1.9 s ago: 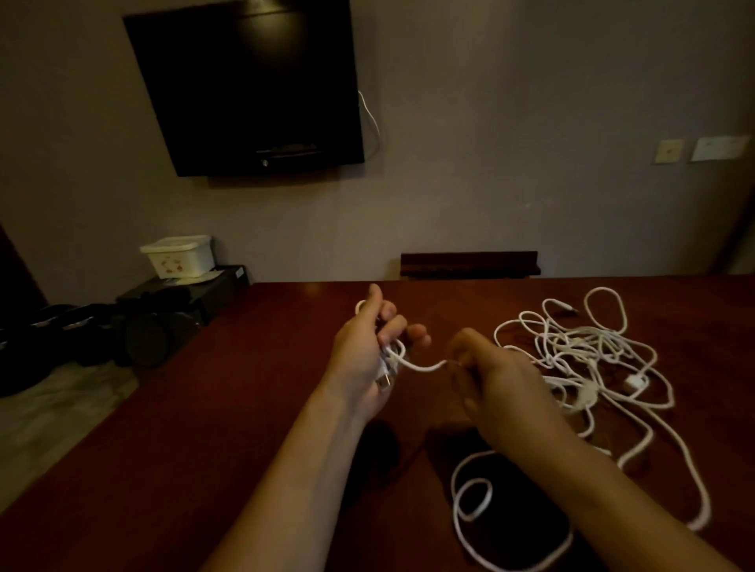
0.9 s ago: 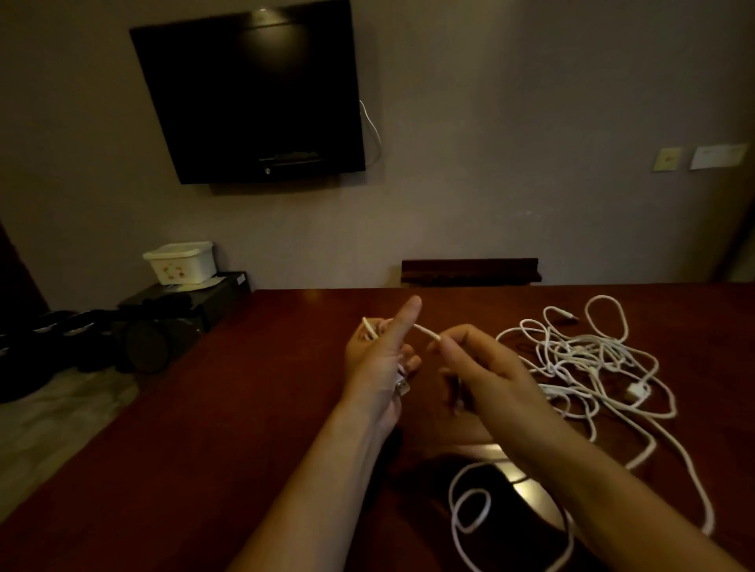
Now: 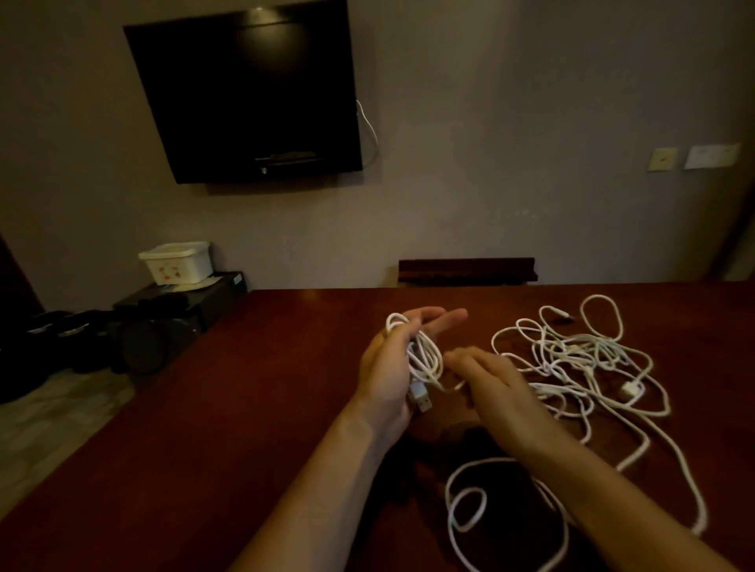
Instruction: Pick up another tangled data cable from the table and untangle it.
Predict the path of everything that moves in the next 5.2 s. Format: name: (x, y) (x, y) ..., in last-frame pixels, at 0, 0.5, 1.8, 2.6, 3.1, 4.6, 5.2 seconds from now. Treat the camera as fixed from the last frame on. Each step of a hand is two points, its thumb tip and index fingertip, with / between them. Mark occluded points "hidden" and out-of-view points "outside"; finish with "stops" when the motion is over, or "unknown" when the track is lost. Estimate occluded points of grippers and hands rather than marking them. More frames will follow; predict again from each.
white USB data cable: (421, 354) (444, 344) (459, 362) (437, 355) (440, 366) (431, 342) (456, 331)
left hand: (413, 319)/(442, 316) (459, 345)/(464, 353) (455, 361)/(471, 365) (413, 319)/(426, 356) (419, 326)/(428, 366) (401, 304)/(411, 339) (437, 323)/(453, 340)
right hand: (442, 346)/(424, 362) (460, 351)/(457, 367) (473, 356)/(465, 374) (448, 361)/(449, 360) (465, 340)/(472, 344) (431, 364)/(407, 371) (468, 330)/(437, 341)

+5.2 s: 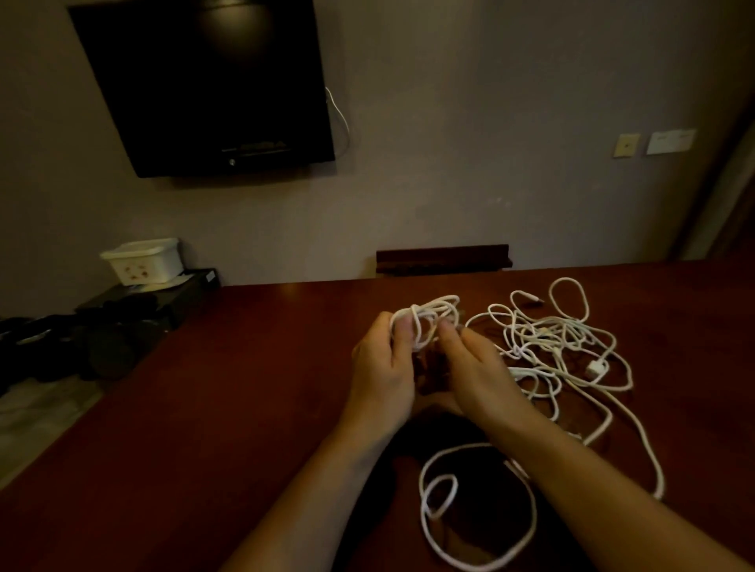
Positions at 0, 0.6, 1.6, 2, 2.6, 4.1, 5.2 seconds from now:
white USB data cable: (426, 318) (426, 331) (410, 318) (415, 319) (412, 322) (426, 340) (426, 325)
left hand: (407, 312)/(424, 328) (413, 327)/(417, 341) (413, 323)/(408, 317) (408, 326)/(416, 307) (414, 331)/(403, 297) (445, 348)/(442, 309) (423, 333)/(418, 307)
right hand: (438, 318)/(407, 330) (426, 337)/(434, 366) (424, 351)/(422, 333) (424, 351)/(414, 330) (426, 340)/(416, 316) (439, 324)/(442, 318) (442, 346)/(434, 303)

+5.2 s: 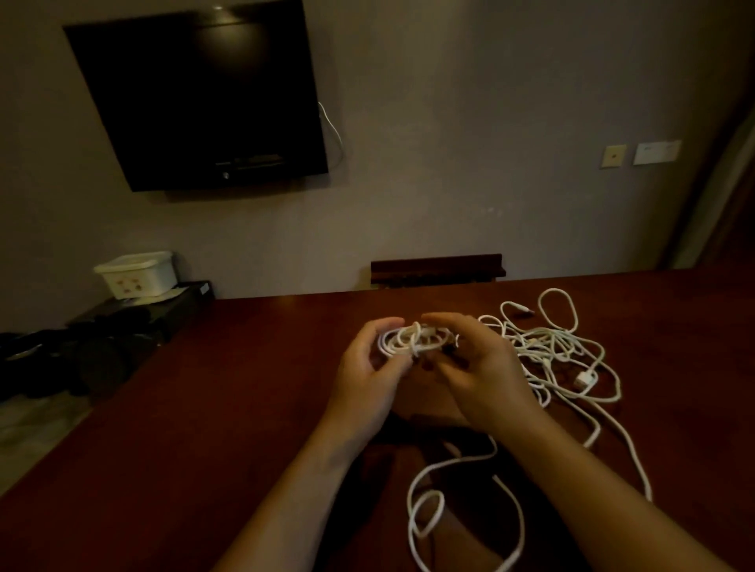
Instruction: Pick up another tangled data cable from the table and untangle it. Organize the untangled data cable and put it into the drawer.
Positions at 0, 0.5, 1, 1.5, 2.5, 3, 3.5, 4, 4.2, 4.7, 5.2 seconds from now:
white USB data cable: (414, 339) (416, 344) (424, 411) outside outside outside outside outside hidden hidden hidden
white USB data cable: (436, 466) (436, 466) (436, 466) (436, 466) (436, 466) (436, 466) (436, 466) (436, 466) (436, 466) (436, 466) (455, 389)
tangled bunch of white cables: (550, 348) (550, 348) (550, 348) (550, 348) (550, 348) (550, 348) (550, 348) (550, 348) (550, 348) (545, 345) (521, 338)
left hand: (411, 346)/(407, 321) (414, 363)/(410, 325) (412, 449)/(426, 395) outside outside outside outside/(359, 526) outside/(470, 433) (520, 516)/(495, 398) (490, 362)/(471, 328) (445, 371)/(433, 357)
right hand: (431, 359)/(422, 316) (424, 359)/(421, 325) (437, 454)/(440, 397) outside outside outside outside/(456, 563) (526, 535)/(509, 427) (511, 463)/(513, 379) (493, 384)/(499, 354) (492, 383)/(489, 338)

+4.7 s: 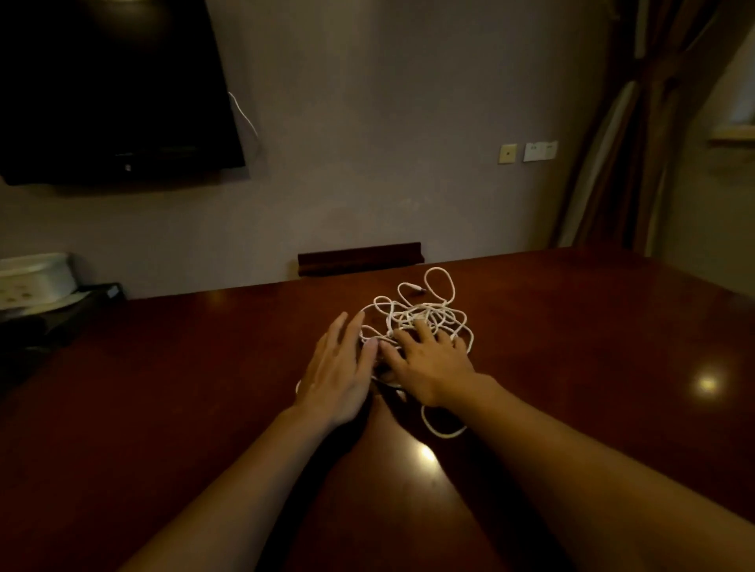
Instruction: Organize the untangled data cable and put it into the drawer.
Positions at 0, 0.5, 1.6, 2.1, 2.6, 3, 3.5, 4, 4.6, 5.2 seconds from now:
white USB data cable: (375, 372) (348, 360) (347, 372) (352, 327) (354, 313) (327, 303) (344, 305) (344, 316) (306, 322) (297, 322)
tangled bunch of white cables: (425, 317) (407, 314) (385, 328) (387, 326) (384, 323) (380, 335) (372, 337) (371, 344) (386, 329) (364, 343)
left hand: (374, 335)/(363, 308) (343, 347)/(335, 336) (329, 316)/(343, 310) (353, 326)/(364, 341) (345, 309)/(361, 318) (315, 302)/(342, 309) (348, 305)/(352, 298) (353, 339)/(353, 306) (322, 303)/(340, 317) (297, 304)/(319, 320)
right hand: (380, 353)/(390, 328) (381, 353)/(380, 316) (359, 332)/(354, 301) (364, 331)/(360, 310) (370, 325)/(366, 318) (378, 322)/(379, 315) (371, 311)/(369, 293) (371, 301)/(364, 304) (340, 353)/(336, 331) (358, 332)/(365, 324)

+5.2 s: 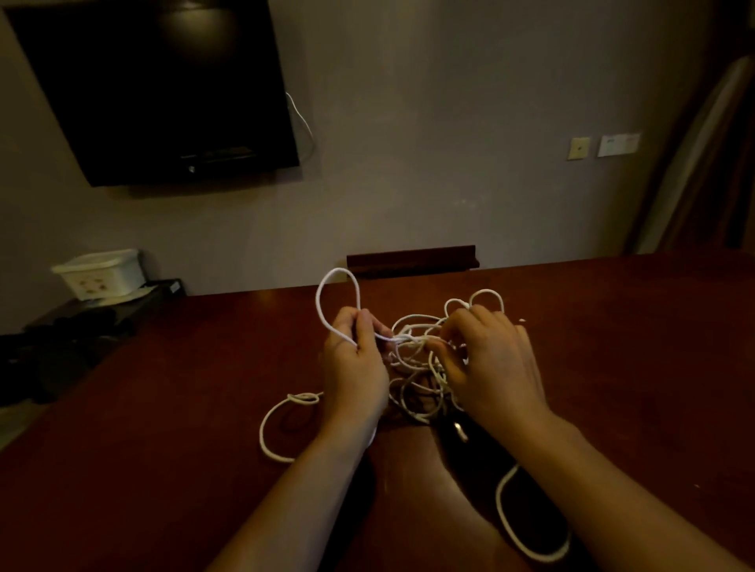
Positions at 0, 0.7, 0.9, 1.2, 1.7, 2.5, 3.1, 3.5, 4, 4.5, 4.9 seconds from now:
white USB data cable: (359, 330) (357, 325) (347, 327) (326, 334) (415, 348) (382, 321) (351, 322) (380, 329) (338, 331) (381, 318) (399, 325)
tangled bunch of white cables: (433, 357) (435, 362) (434, 364) (443, 367) (459, 368) (444, 365) (429, 370) (451, 364) (428, 371) (436, 377) (434, 387)
left hand: (360, 309)/(384, 328) (358, 304)/(386, 320) (343, 304)/(367, 317) (318, 306)/(342, 318) (441, 369)/(439, 385) (356, 303)/(379, 333) (334, 325)/(355, 317) (369, 311)/(394, 319) (335, 312)/(343, 311) (388, 304)/(401, 313) (427, 319)/(430, 323)
right hand: (427, 344)/(435, 336) (439, 329)/(438, 329) (446, 324)/(443, 330) (470, 328)/(476, 325) (472, 316)/(462, 311) (448, 350)/(449, 338) (426, 333)/(419, 328) (401, 363)/(400, 357) (436, 361)/(433, 346) (440, 334)/(432, 317) (426, 346)/(422, 302)

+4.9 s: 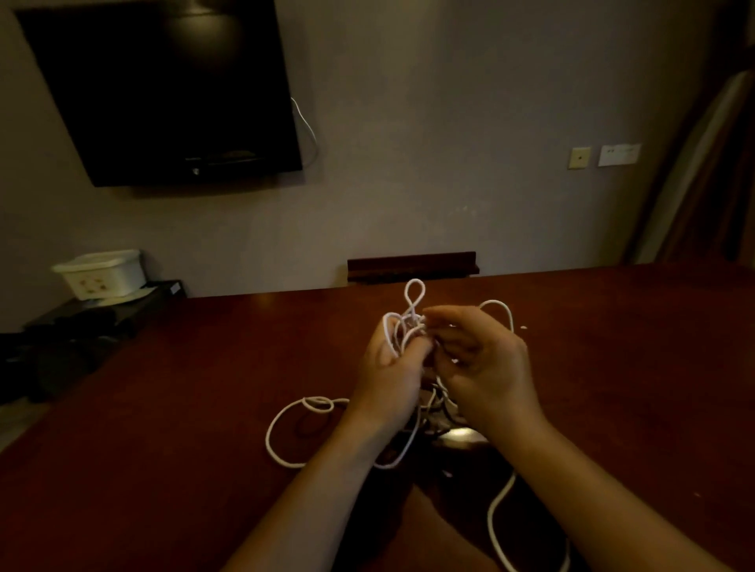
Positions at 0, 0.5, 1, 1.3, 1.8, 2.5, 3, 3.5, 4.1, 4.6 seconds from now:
white USB data cable: (403, 330) (379, 319) (351, 316) (407, 332) (346, 330) (394, 338) (369, 347) (392, 356) (403, 350) (402, 355)
tangled bunch of white cables: (446, 399) (446, 399) (435, 379) (450, 392) (473, 358) (560, 340) (551, 340) stops
left hand: (431, 325)/(434, 328) (391, 321)/(395, 324) (365, 306)/(366, 311) (427, 325)/(423, 337) (339, 314)/(351, 325) (403, 331)/(411, 333) (349, 308)/(381, 316) (347, 313)/(359, 310) (422, 336)/(405, 288) (400, 326)/(417, 318)
right hand: (430, 351)/(427, 308) (431, 352)/(432, 313) (440, 333)/(440, 333) (437, 338)/(424, 327) (374, 419)/(360, 369) (457, 346)/(447, 333) (427, 353)/(417, 347) (444, 331)/(437, 332) (422, 334)/(409, 325) (403, 355)/(409, 326)

